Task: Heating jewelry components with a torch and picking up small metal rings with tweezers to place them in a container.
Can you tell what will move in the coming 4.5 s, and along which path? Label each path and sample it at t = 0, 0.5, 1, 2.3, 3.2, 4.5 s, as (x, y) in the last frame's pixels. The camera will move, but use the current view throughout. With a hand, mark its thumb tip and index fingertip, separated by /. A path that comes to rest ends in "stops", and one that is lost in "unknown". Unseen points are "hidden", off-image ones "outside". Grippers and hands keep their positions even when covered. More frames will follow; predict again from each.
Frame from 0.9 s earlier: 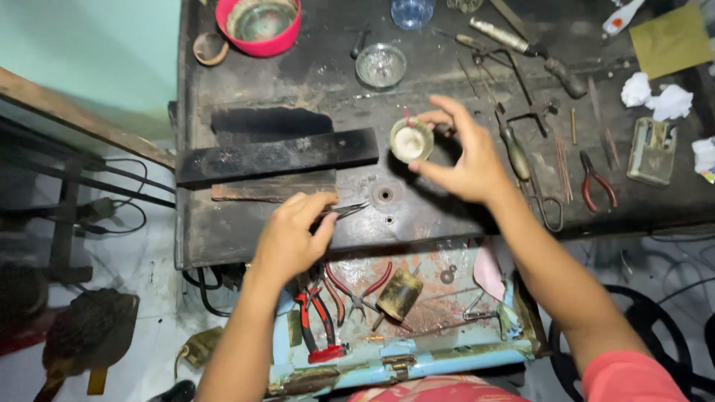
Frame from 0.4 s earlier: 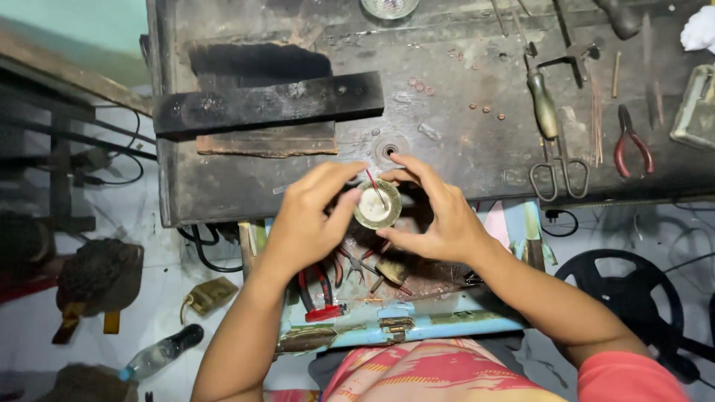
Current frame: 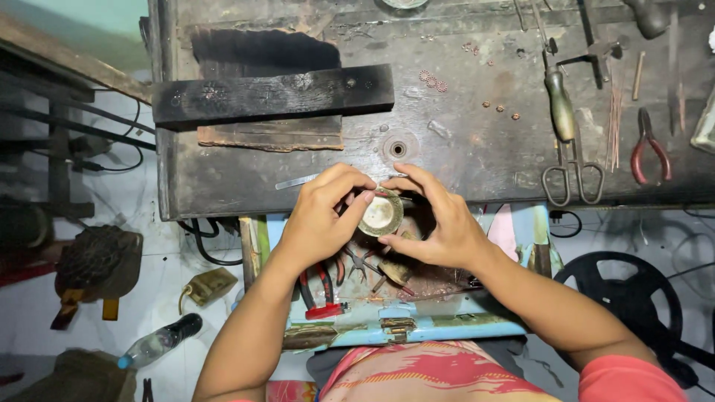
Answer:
small round cup with white paste: (380, 212) (382, 198) (388, 184) stops
thin red applicator stick: (372, 192) (356, 172) (348, 165) (371, 182) stops
left hand: (369, 194)/(377, 189) (341, 174)/(346, 173) (328, 170)/(332, 166) (358, 183)/(361, 182) stops
right hand: (383, 241)/(395, 167) (384, 226)/(408, 158) (386, 209)/(419, 147) (389, 205)/(412, 145) stops

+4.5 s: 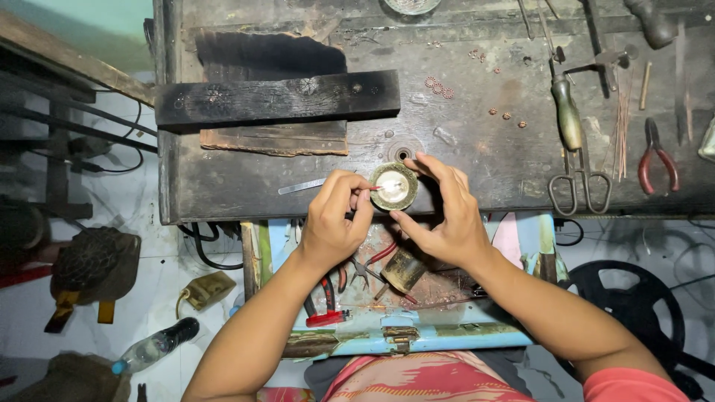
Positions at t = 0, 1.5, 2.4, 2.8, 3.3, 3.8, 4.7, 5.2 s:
thin red applicator stick: (378, 189) (344, 175) (380, 186) (381, 183) (381, 185) (382, 187) (384, 191) (386, 192)
small copper bead: (493, 111) hidden (436, 174) (426, 180) (425, 182) (425, 181) (419, 190) (415, 193)
left hand: (364, 188)/(369, 187) (332, 170)/(333, 163) (363, 191)/(366, 190) (365, 189)/(368, 187) (365, 190)/(368, 188) (367, 190)/(370, 191) stops
right hand: (394, 213)/(419, 155) (487, 120)/(494, 107) (439, 180)/(441, 169) (433, 184)/(435, 173) (432, 185)/(435, 174) (429, 186)/(432, 175) (424, 195)/(428, 182) (422, 198)/(424, 187)

